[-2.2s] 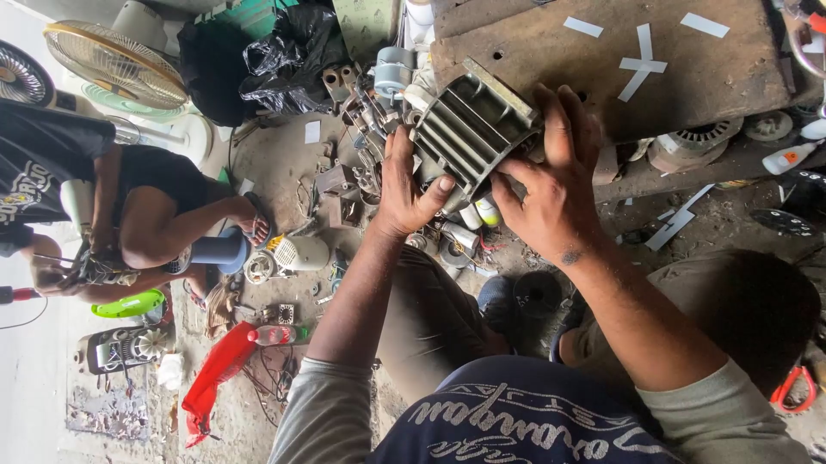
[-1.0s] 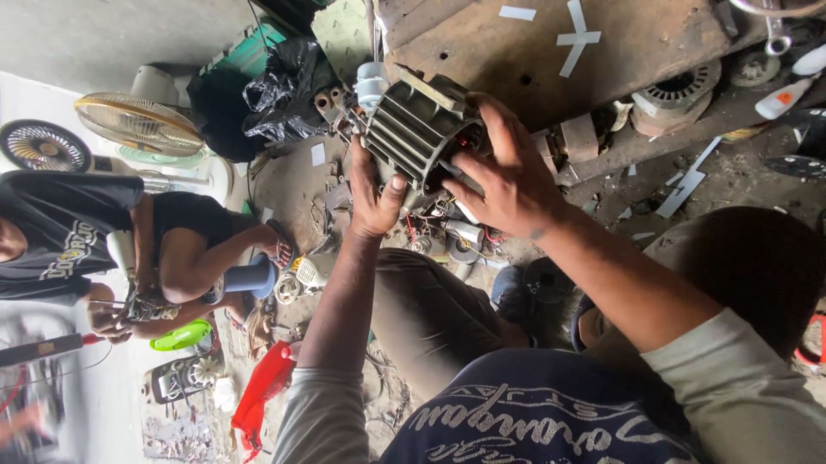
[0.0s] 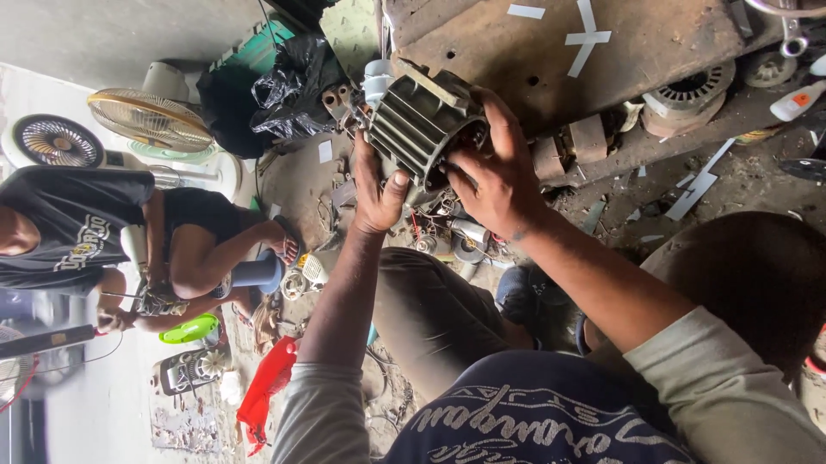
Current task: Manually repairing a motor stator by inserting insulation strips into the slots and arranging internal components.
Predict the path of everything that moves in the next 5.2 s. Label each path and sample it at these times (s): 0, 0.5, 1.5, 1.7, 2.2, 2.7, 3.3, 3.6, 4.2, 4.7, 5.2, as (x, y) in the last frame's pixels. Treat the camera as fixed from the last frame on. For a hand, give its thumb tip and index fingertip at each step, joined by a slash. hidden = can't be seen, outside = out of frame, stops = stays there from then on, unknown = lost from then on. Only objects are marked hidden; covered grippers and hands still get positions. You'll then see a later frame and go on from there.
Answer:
finned metal motor stator housing: (422, 122) (423, 119) (420, 120) (419, 119) (419, 124) (420, 124) (430, 112) (433, 106) (441, 104) (442, 102) (436, 112)
left hand: (403, 173)/(390, 120) (400, 170)/(369, 101) (401, 171)/(372, 106) (401, 169)/(368, 105) (398, 172)/(373, 114) (402, 170)/(378, 116) (410, 160)/(395, 109) (409, 145)/(396, 89) (413, 144)/(374, 89) (415, 134)/(375, 78) (429, 135)/(386, 85)
right hand: (444, 162)/(449, 152) (444, 158)/(451, 155) (443, 154)/(449, 156) (440, 151)/(447, 159) (432, 163)/(446, 155) (436, 150)/(448, 157) (449, 149)/(454, 141) (454, 157)/(469, 149) (468, 143)/(468, 152) (465, 141)/(463, 145) (486, 156)/(477, 145)

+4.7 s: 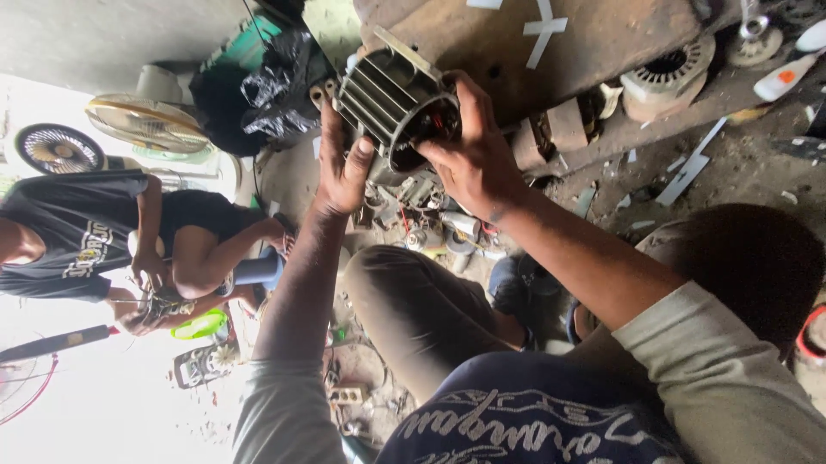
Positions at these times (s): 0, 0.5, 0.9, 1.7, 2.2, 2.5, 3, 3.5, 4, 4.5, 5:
finned metal motor stator housing: (396, 106) (387, 117) (380, 116) (378, 118) (377, 124) (378, 125) (379, 128) (376, 134) (375, 135) (377, 130) (389, 125)
left hand: (373, 138)/(331, 84) (378, 141)/(338, 92) (364, 147)/(344, 108) (345, 147)/(347, 137) (357, 152)/(367, 121) (350, 149)/(359, 130) (326, 98)/(348, 136) (381, 152)/(374, 124) (383, 145)/(366, 125) (371, 146)/(372, 125) (380, 131)/(379, 100)
right hand: (420, 144)/(419, 149) (440, 158)/(430, 149) (402, 177)/(394, 163) (437, 153)/(431, 123) (426, 146)/(438, 141) (425, 140)/(434, 135) (424, 145)/(428, 134) (433, 149)/(426, 133) (427, 143)/(418, 133) (418, 143)/(424, 137) (500, 141)/(493, 146)

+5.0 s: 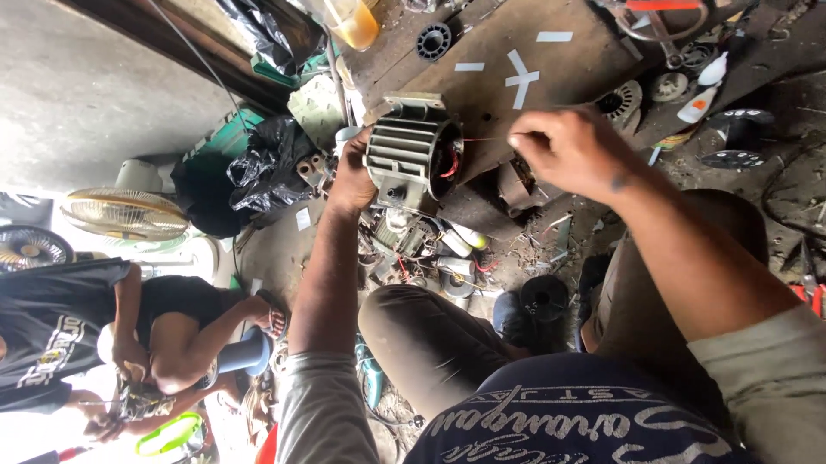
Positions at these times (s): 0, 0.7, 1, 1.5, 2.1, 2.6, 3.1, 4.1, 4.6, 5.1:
left hand: (407, 154)/(402, 131) (409, 163)/(399, 151) (406, 163)/(398, 156) (374, 167)/(391, 171) (401, 160)/(394, 167) (414, 165)/(407, 162) (396, 158)/(394, 150) (405, 154)/(396, 152) (403, 149)/(396, 151) (411, 167)/(405, 157)
right hand: (518, 142)/(511, 149) (466, 193)/(467, 193) (566, 261)/(569, 271) (462, 179)/(462, 177) (440, 161)/(445, 158) (438, 164)/(439, 162) (439, 163)/(443, 161) (470, 178)/(470, 173) (464, 164)/(429, 137) (470, 159)/(468, 159)

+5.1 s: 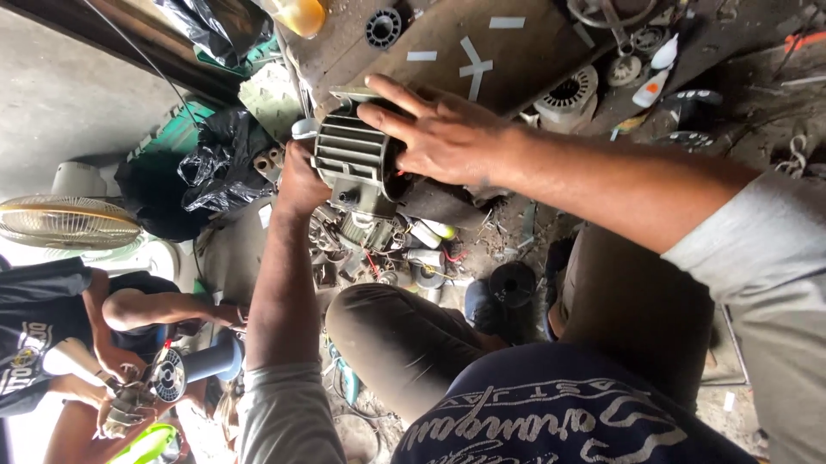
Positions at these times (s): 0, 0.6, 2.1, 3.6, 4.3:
finned metal motor stator housing: (357, 153) (344, 145) (328, 164) (325, 167) (349, 162)
flat wooden stick: outside outside hidden (405, 234) (416, 147)
left hand: (364, 168)/(357, 157) (372, 207)/(276, 159) (356, 219)/(262, 169) (349, 219)/(257, 174) (339, 169)/(338, 149)
right hand: (424, 158)/(422, 158) outside unknown

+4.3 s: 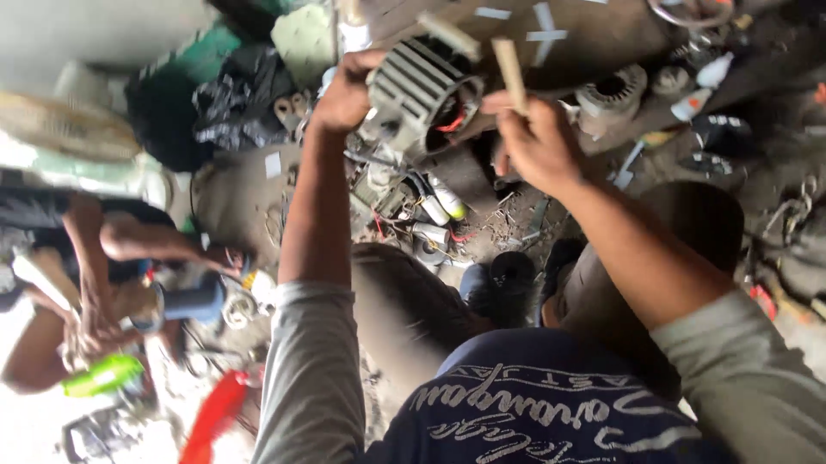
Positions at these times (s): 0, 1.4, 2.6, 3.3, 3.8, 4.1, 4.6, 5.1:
flat wooden stick: (511, 77) (579, 105) (525, 142) (498, 158) (515, 126) (513, 138) (496, 145) (546, 117)
left hand: (413, 94)/(417, 72) (375, 81)/(372, 75) (404, 87)/(397, 88) (398, 92)/(388, 87) (403, 92)/(389, 99) (401, 92)/(386, 99) (403, 98)/(399, 93) (413, 90)/(408, 91)
right hand: (505, 112)/(484, 110) (569, 77)/(538, 89) (499, 130)/(491, 128) (479, 125)/(463, 117) (474, 114)/(463, 96) (482, 120)/(493, 123) (465, 120)/(459, 112) (514, 110)/(505, 103)

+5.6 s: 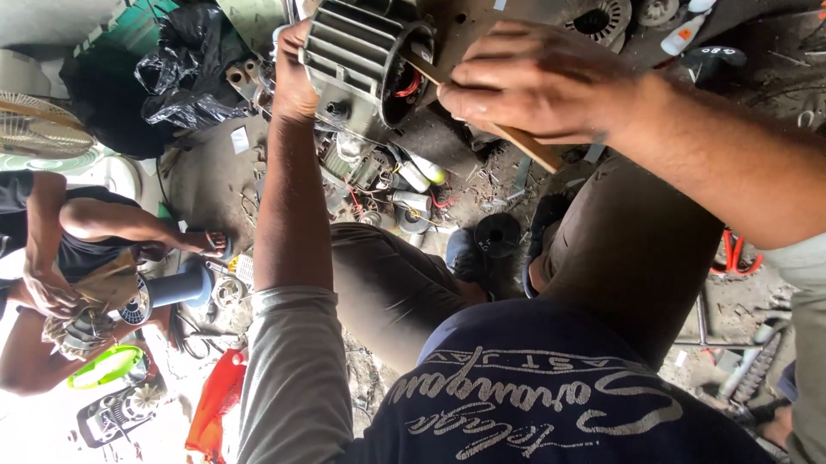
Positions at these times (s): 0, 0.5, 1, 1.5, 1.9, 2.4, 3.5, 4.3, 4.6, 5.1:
flat wooden stick: (483, 113) (480, 91) (475, 85) (484, 109) (462, 120) (471, 89) (468, 87) (457, 114) (470, 115) (471, 111)
left hand: (354, 54)/(344, 56) (346, 57)/(337, 59) (346, 59)/(339, 59) (351, 61)/(343, 60) (352, 63)/(344, 60) (355, 66)/(347, 61) (357, 65)/(349, 57) (352, 56)/(346, 53) (358, 60)/(349, 51) (351, 68)/(336, 38)
right hand: (472, 110)/(447, 92) (436, 98)/(410, 60) (427, 72)/(423, 73) (457, 96)/(445, 93) (443, 84)/(413, 81) (435, 70)/(398, 63) (426, 65)/(399, 65) (436, 93)/(409, 81) (467, 107)/(432, 97) (452, 93)/(428, 91)

